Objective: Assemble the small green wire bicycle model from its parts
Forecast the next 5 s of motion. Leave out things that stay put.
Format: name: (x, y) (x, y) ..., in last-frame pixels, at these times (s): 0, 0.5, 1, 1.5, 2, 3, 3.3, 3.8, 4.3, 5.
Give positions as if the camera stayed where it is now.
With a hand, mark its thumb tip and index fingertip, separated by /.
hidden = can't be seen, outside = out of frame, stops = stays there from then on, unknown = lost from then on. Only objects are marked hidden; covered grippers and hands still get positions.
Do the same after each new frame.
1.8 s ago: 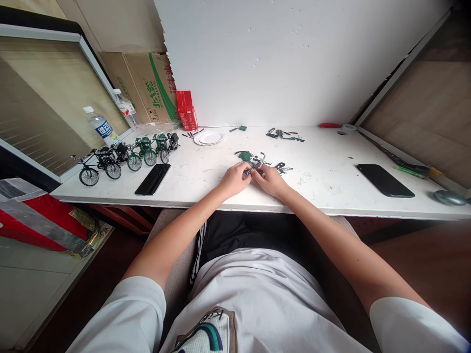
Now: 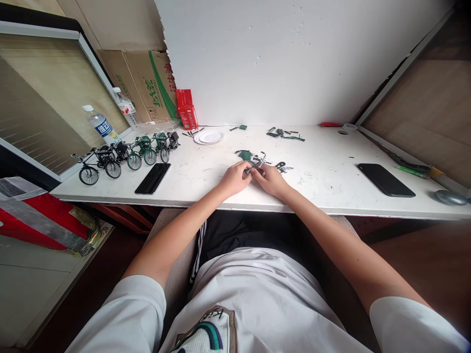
left hand: (250, 174)/(251, 172) (250, 174)/(251, 172) (249, 174)/(251, 172) (249, 174)/(251, 172) (250, 174)/(251, 171) (248, 173)/(251, 168) (248, 172)/(251, 166) (249, 170)/(253, 165) (250, 163)/(249, 162) (248, 157)/(247, 157)
right hand: (251, 169)/(258, 176) (250, 169)/(259, 176) (250, 169)/(257, 176) (251, 169)/(258, 176) (251, 169)/(258, 176) (251, 167)/(253, 171) (251, 166)/(256, 174) (254, 165)/(256, 171) (256, 163)/(257, 168) (257, 163)/(257, 163)

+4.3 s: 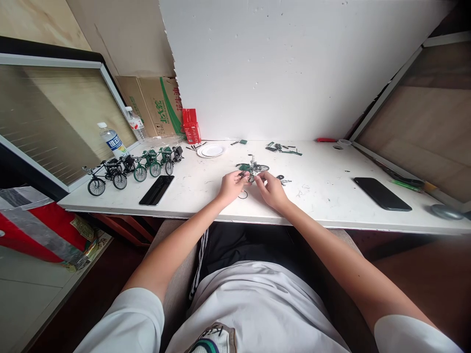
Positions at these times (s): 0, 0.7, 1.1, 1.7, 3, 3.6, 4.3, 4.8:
left hand: (250, 176)/(249, 175) (247, 171)/(247, 170) (246, 174)/(246, 173) (249, 173)/(244, 177) (249, 175)/(236, 173) (250, 178)/(238, 174) (249, 178)/(244, 170) (249, 178)/(249, 171)

